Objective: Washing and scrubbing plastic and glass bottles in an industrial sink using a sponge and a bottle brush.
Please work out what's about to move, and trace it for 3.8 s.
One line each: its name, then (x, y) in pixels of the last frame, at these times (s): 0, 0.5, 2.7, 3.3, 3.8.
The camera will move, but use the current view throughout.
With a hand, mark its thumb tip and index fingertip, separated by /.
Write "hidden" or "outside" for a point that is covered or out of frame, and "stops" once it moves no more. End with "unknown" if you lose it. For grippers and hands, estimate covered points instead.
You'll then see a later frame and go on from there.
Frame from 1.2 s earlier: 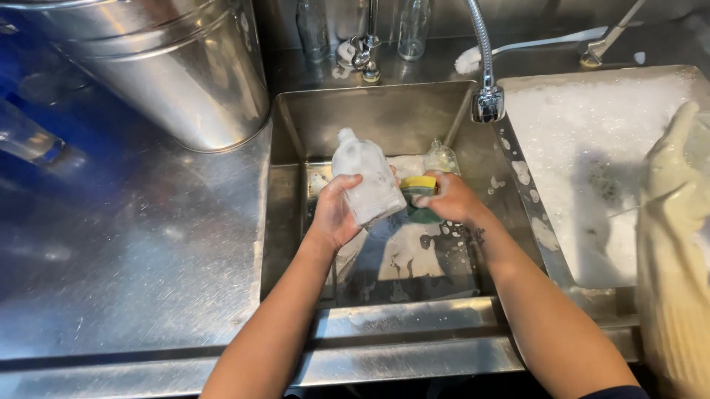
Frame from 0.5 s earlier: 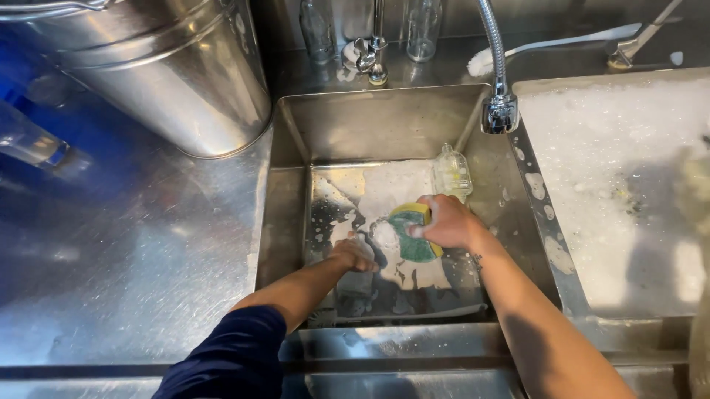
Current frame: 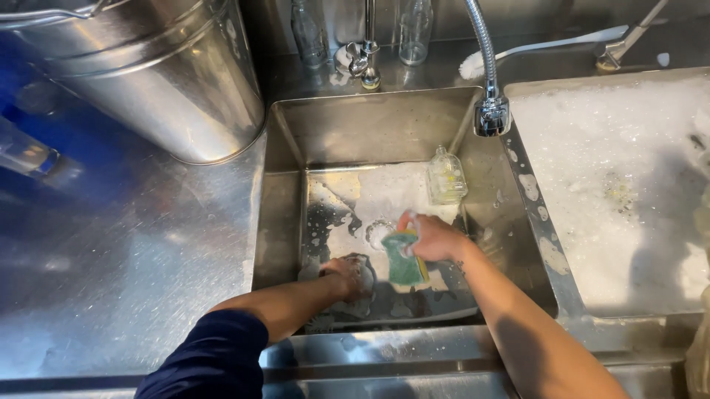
soapy flat glass bottle: (355, 288) (292, 301) stops
green and yellow sponge: (404, 258) (396, 277) stops
clear bottle with yellow lettering: hidden hidden (599, 179) (408, 210) (357, 198)
left hand: (363, 301)/(358, 276) (354, 222)/(323, 172) (367, 250)/(365, 217) (410, 239)/(402, 215) (383, 221)/(367, 196)
right hand: (400, 257)/(397, 234) (370, 213)/(385, 155) (584, 184)/(580, 181) (394, 205)/(402, 188) (414, 290)/(422, 275)

